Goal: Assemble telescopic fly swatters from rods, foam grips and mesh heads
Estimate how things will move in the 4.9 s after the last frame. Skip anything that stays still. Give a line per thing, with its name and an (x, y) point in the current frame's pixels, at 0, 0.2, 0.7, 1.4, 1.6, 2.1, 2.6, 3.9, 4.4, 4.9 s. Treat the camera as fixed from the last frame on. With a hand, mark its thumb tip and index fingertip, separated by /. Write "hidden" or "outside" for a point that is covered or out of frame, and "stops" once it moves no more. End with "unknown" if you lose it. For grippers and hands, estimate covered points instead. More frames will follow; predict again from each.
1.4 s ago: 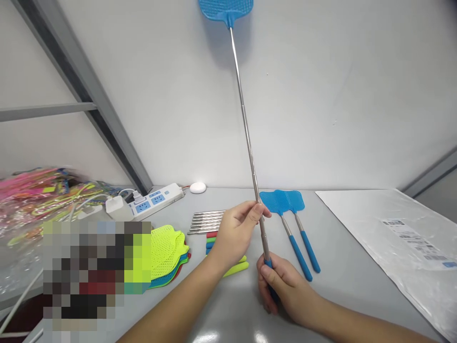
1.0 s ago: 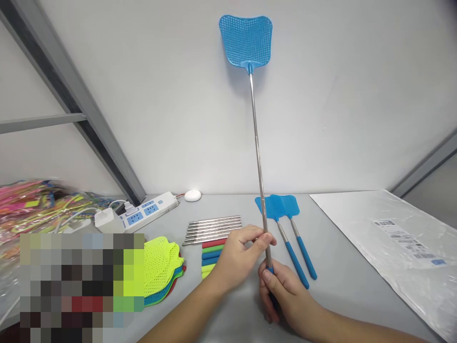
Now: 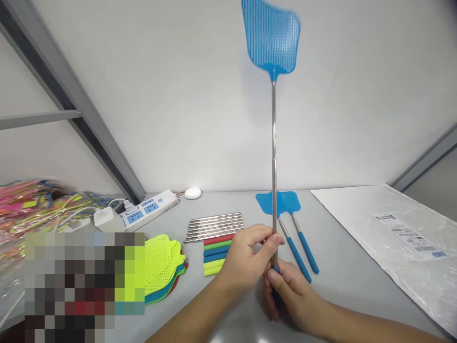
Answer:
blue telescopic fly swatter: (274, 157) (271, 153) (266, 151) (246, 160) (241, 165) (264, 183) (251, 204) (257, 216) (270, 226) (257, 227)
left hand: (280, 234)/(285, 248) (277, 232)/(286, 237) (276, 232)/(286, 246) (255, 209)/(266, 208) (255, 209)/(263, 216) (278, 234)/(282, 245) (261, 219)/(271, 231) (253, 211)/(264, 210) (273, 228)/(277, 241) (231, 199)/(243, 197)
right hand: (268, 271)/(267, 292) (267, 275)/(266, 290) (270, 274)/(270, 292) (264, 275)/(265, 293) (261, 280)/(263, 300) (268, 271)/(269, 294) (266, 276)/(274, 303) (268, 265)/(276, 290) (273, 262)/(281, 290) (263, 264)/(273, 286)

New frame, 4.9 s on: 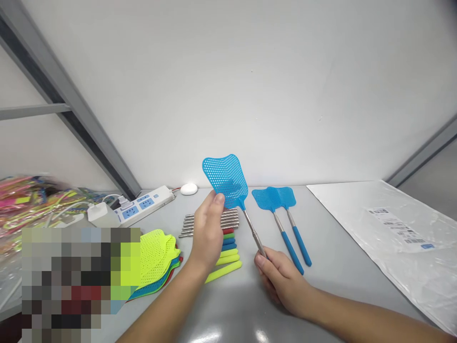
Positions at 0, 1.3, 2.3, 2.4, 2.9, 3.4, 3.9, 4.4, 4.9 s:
blue telescopic fly swatter: (249, 221) (257, 230) (303, 222) (307, 222) (307, 222) (308, 223) (309, 223) (301, 214) (301, 214)
neon yellow foam grip: (224, 272) (224, 272) (224, 272) (224, 272) (224, 272) (224, 272) (224, 272) (215, 283) (205, 294)
left hand: (222, 193)/(236, 192) (242, 200)/(251, 198) (323, 285)/(302, 246) (322, 275)/(302, 245) (319, 273)/(299, 251) (317, 270)/(301, 247) (321, 257)/(303, 232) (261, 271)/(248, 267) (219, 301)/(203, 304)
right hand: (255, 257)/(265, 278) (263, 242)/(262, 259) unknown

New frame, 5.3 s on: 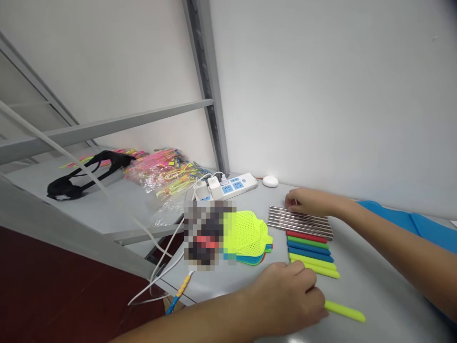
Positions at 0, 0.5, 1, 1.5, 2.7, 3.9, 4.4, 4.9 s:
neon yellow foam grip: (330, 307) (336, 308) (354, 277) (358, 294) (386, 294) (378, 289) (379, 300) (372, 291)
steel telescopic rod: (298, 212) (303, 201) outside outside outside (427, 277) (427, 281) (400, 285)
left hand: (329, 316)/(308, 301) outside/(343, 314) (402, 282)/(394, 290) (418, 305)/(407, 321) (385, 289)/(379, 260) (371, 266)/(377, 262) (382, 263)/(400, 261) (243, 205)/(246, 205)
right hand: (290, 208)/(292, 211) (303, 205)/(303, 203) outside outside (445, 276)/(443, 288) (392, 271)/(394, 287) (386, 268)/(379, 267) (373, 278)/(365, 270)

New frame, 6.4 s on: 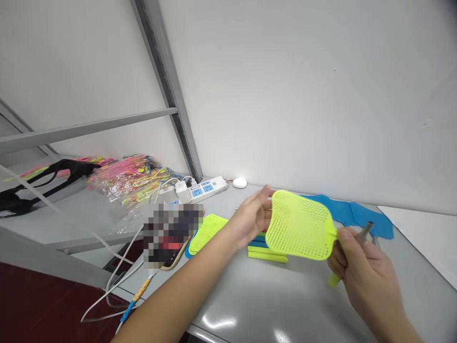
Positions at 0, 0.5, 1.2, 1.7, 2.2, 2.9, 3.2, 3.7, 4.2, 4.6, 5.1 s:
neon yellow foam grip: (336, 278) (328, 277) hidden hidden hidden hidden hidden (306, 257) (306, 258) (309, 266) (323, 303)
steel telescopic rod: (359, 239) (359, 240) (308, 251) (310, 246) (311, 244) (315, 245) (315, 243) (286, 230) (289, 231) (291, 236) (306, 259)
neon yellow mesh swatter head: (300, 226) (303, 229) (254, 205) (262, 208) (262, 206) (268, 209) (271, 204) (251, 183) (262, 181) (264, 183) (284, 195)
left hand: (275, 189)/(286, 200) (299, 241)/(303, 231) (264, 209)/(271, 215) (278, 214)/(283, 214) (273, 215)/(282, 221) (281, 219)/(287, 234) (290, 219)/(290, 241) (265, 195)/(275, 202) (273, 195)/(286, 208) (275, 199)/(291, 212) (305, 223)/(324, 251)
right hand: (338, 231)/(343, 257) (338, 232)/(341, 255) (298, 247)/(291, 249) (302, 246)/(291, 237) (304, 243)/(295, 235) (307, 242)/(295, 235) (305, 240)/(291, 237) (295, 244)/(299, 264) (294, 237)/(290, 257) (298, 239)/(290, 259) (299, 237)/(297, 260)

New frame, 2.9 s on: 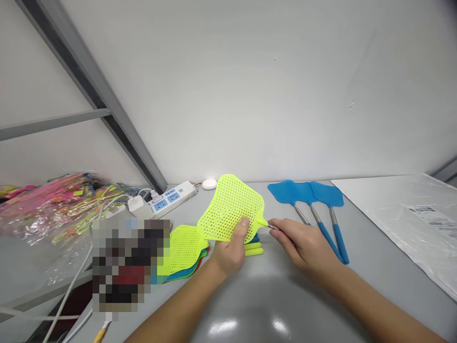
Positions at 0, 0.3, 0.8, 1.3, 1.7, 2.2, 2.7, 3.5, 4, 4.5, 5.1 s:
neon yellow foam grip: hidden hidden (276, 247) (276, 249) (278, 257) (294, 289) (293, 280) (302, 283) (309, 284) (359, 330) hidden
steel telescopic rod: (283, 232) (282, 231) (254, 226) (257, 226) (259, 231) (275, 250) (260, 235) (259, 220) (257, 220) (272, 222) outside
neon yellow mesh swatter head: (232, 210) (235, 204) (211, 186) (221, 182) (225, 183) (247, 192) (213, 181) (197, 155) (185, 141) (143, 74) hidden
left hand: (247, 217)/(255, 230) (255, 215)/(259, 236) (229, 195)/(241, 199) (236, 194)/(251, 204) (239, 197)/(257, 207) (269, 216)/(289, 237) (242, 200)/(253, 220) (265, 217)/(275, 232) (251, 200)/(264, 221) (235, 169)/(257, 190) (230, 334)/outside
right hand: (275, 233)/(265, 227) (273, 231)/(261, 232) (265, 238)/(271, 255) (262, 231)/(262, 252) (266, 232)/(261, 255) (267, 230)/(268, 253) (257, 238)/(268, 259) (267, 236)/(265, 244) (264, 228)/(281, 253) (288, 235)/(289, 268) outside

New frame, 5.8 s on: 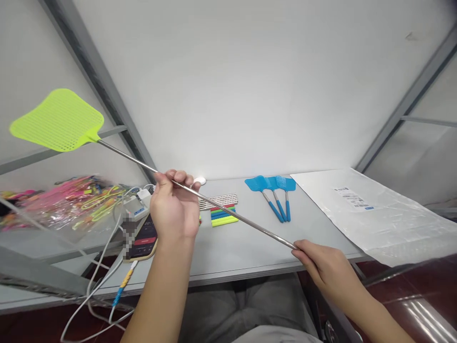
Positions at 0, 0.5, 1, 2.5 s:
neon yellow foam grip: hidden hidden (312, 204) (276, 221)
steel telescopic rod: (211, 202) (210, 181) (200, 162) (207, 177)
neon yellow mesh swatter head: (59, 121) (98, 112) hidden (138, 112)
left hand: (157, 169)/(171, 176) (237, 186)/(249, 192) (215, 160)/(226, 162) (157, 144)/(174, 143)
right hand: (296, 253)/(296, 259) (292, 223)/(292, 226) (299, 202)/(301, 205) (266, 218)/(266, 223)

